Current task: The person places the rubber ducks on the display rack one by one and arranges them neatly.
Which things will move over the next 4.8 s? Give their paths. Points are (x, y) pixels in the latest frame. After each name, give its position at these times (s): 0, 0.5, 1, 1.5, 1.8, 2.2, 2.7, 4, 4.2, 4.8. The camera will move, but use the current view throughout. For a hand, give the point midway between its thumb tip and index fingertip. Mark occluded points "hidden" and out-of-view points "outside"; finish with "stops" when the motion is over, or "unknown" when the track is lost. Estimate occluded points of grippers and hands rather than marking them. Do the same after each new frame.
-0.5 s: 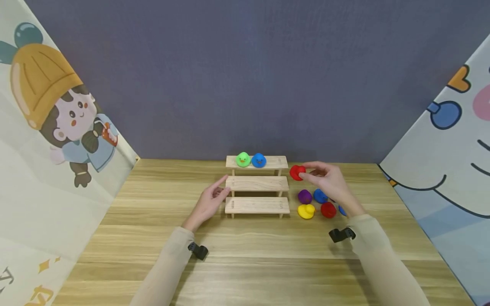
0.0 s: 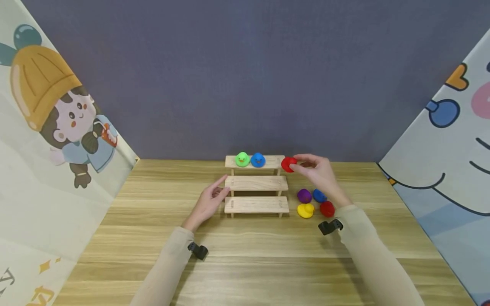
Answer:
red rubber duck: (289, 165) (282, 161) (275, 160) stops
right hand: (294, 162) (287, 157) (279, 157) (278, 157) (277, 157) (277, 157) (283, 154) (309, 173) (314, 176) (327, 183)

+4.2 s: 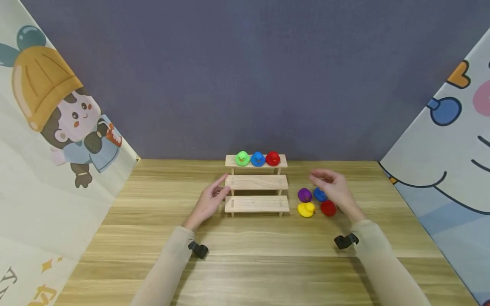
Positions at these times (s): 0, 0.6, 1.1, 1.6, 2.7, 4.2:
blue rubber duck: (347, 206) (347, 206) (347, 206) (347, 206) (348, 208) (339, 193)
right hand: (314, 175) (328, 182) (342, 186) (353, 191) (355, 208) (343, 192)

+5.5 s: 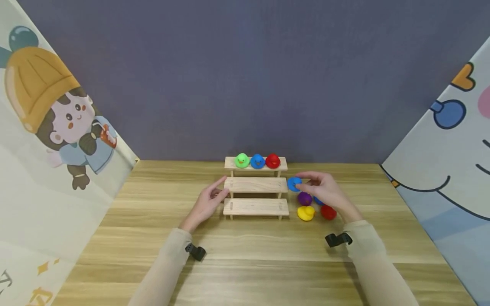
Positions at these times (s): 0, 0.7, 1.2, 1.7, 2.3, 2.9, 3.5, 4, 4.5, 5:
blue rubber duck: (294, 184) (275, 184) (262, 183) (254, 183) (246, 182) stops
right hand: (298, 182) (278, 182) (265, 181) (256, 181) (247, 180) (242, 180) (241, 181) (241, 181) (242, 180) (247, 180)

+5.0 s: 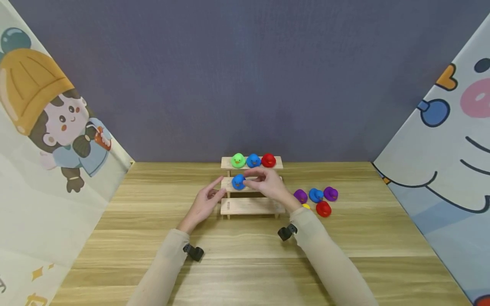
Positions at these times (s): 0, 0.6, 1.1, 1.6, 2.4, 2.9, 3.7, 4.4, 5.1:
right hand: (244, 180) (259, 182) (272, 183) (287, 184) (314, 190) (331, 198) (328, 208) stops

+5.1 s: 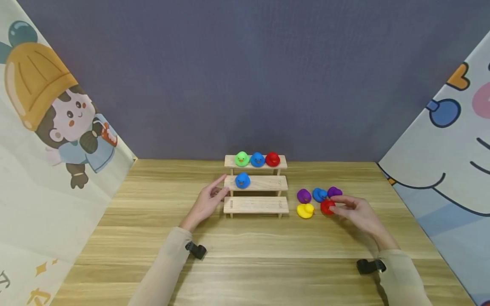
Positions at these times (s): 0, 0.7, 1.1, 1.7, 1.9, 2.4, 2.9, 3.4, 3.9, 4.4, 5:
red rubber duck: (328, 207) (323, 199) (314, 194) (298, 188) (294, 185) (280, 183) (269, 182) (261, 182) stops
right hand: (333, 205) (329, 196) (319, 191) (304, 186) (299, 184) (285, 181) (273, 180) (264, 180) stops

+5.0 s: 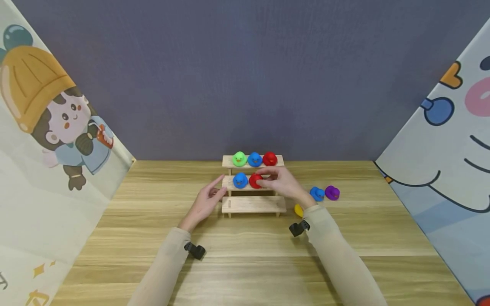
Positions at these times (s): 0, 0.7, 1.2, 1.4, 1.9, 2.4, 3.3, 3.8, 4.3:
right hand: (258, 179) (268, 181) (280, 183) (284, 187) (298, 193) (304, 193) (310, 204) stops

